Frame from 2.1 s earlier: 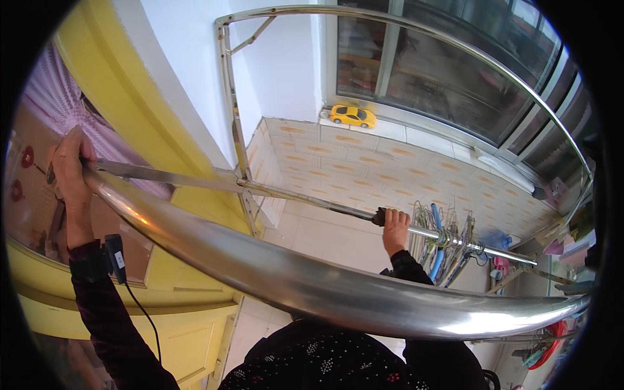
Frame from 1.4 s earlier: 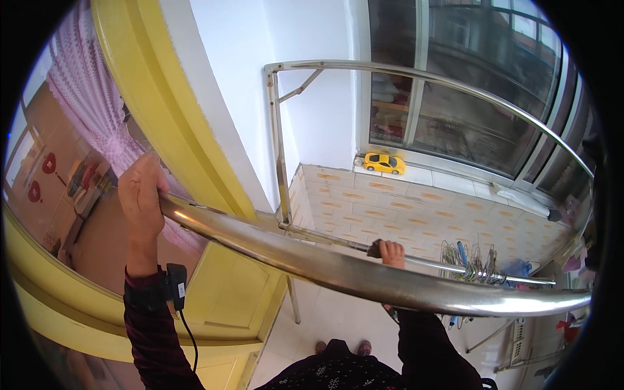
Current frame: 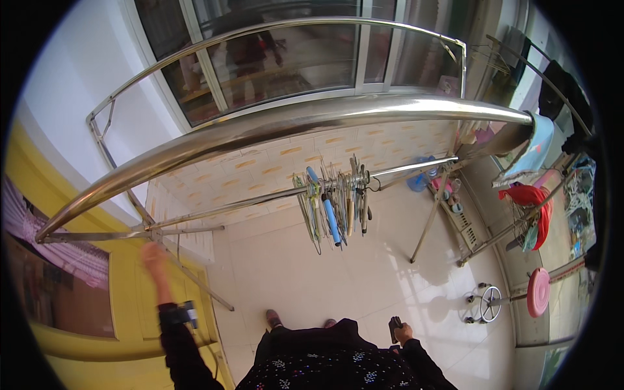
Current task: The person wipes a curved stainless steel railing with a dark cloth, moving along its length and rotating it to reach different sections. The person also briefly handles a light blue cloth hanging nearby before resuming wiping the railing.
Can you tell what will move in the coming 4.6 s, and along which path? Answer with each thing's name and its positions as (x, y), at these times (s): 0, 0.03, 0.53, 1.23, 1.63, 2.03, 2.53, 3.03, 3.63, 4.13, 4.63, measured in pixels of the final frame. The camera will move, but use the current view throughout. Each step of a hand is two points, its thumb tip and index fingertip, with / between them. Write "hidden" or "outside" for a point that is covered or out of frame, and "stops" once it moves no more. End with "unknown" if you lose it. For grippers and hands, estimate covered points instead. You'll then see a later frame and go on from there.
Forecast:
dark cleaning cloth: (395, 328) (397, 329) (393, 347) (391, 339) (390, 335) (390, 332) (384, 342) (378, 353) (359, 383) (376, 369) (379, 361)
small bunch of thin wire hangers: (309, 207) (309, 207) (299, 183) (301, 216) (261, 219) (221, 225) (204, 225) (183, 214) stops
large bunch of blue and metal hangers: (343, 198) (343, 198) (343, 198) (343, 198) (343, 198) (343, 198) (343, 198) (343, 198) (338, 184) (334, 203) (287, 207)
left hand: (151, 248)/(149, 246) (178, 244)/(177, 242) (324, 200)/(315, 184) (308, 201)/(304, 192) (259, 213)/(254, 204) (215, 224)/(212, 209) (193, 230)/(188, 215) (287, 193)/(283, 177) (368, 198)/(369, 174) (348, 194)/(356, 173) (300, 202)/(304, 184)
right hand: (396, 328)/(397, 327) (398, 329)/(399, 327) (393, 351)/(397, 350) (368, 355)/(370, 354) (384, 337)/(385, 335) (388, 334)/(389, 330) (390, 332)/(392, 329) (377, 356)/(378, 354) (357, 382)/(359, 386) (376, 371)/(375, 372) (376, 366)/(378, 365)

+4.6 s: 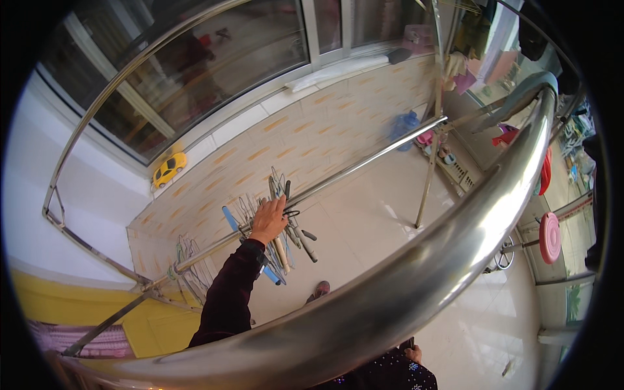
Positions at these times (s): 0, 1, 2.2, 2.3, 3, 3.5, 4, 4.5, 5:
dark cleaning cloth: (408, 344) (402, 320) (373, 218) (367, 220) (404, 199) (408, 137) (315, 188) (231, 237) (310, 191)
large bunch of blue and metal hangers: (272, 229) (197, 256) (201, 261) stops
left hand: (284, 217)/(283, 196) (201, 264)/(194, 245) (317, 213)/(319, 199) (334, 206)/(335, 193) (265, 354)/(264, 351) (58, 359)/(59, 342) (61, 349)/(91, 349) (65, 352)/(105, 355) (74, 353)/(93, 359)
right hand: (406, 350)/(408, 347) (402, 322)/(404, 318) (380, 215)/(371, 205) (374, 210)/(362, 201) (401, 184)/(396, 179) (412, 146)/(412, 132) (326, 193)/(314, 179) (242, 241)/(223, 237) (323, 197)/(303, 189)

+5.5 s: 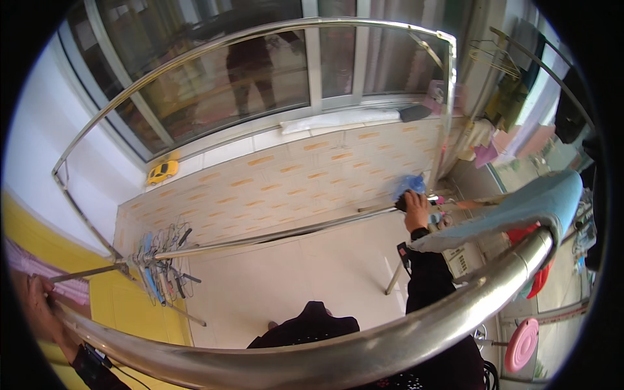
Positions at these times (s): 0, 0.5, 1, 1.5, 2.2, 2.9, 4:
dark cleaning cloth: (404, 202) (318, 222) hidden hidden hidden (299, 61) (223, 42)
left hand: (35, 281)/(44, 289) (38, 277)/(52, 288) (42, 276)/(51, 291) (49, 279)/(53, 293) (42, 283)/(55, 296) (47, 286)/(58, 297) (43, 293)/(60, 302)
right hand: (412, 209)/(408, 193) (329, 240)/(319, 221) (211, 259)/(192, 256) (231, 258)/(217, 255) (417, 234)/(422, 232) (304, 77)/(308, 52) (226, 56)/(229, 35)

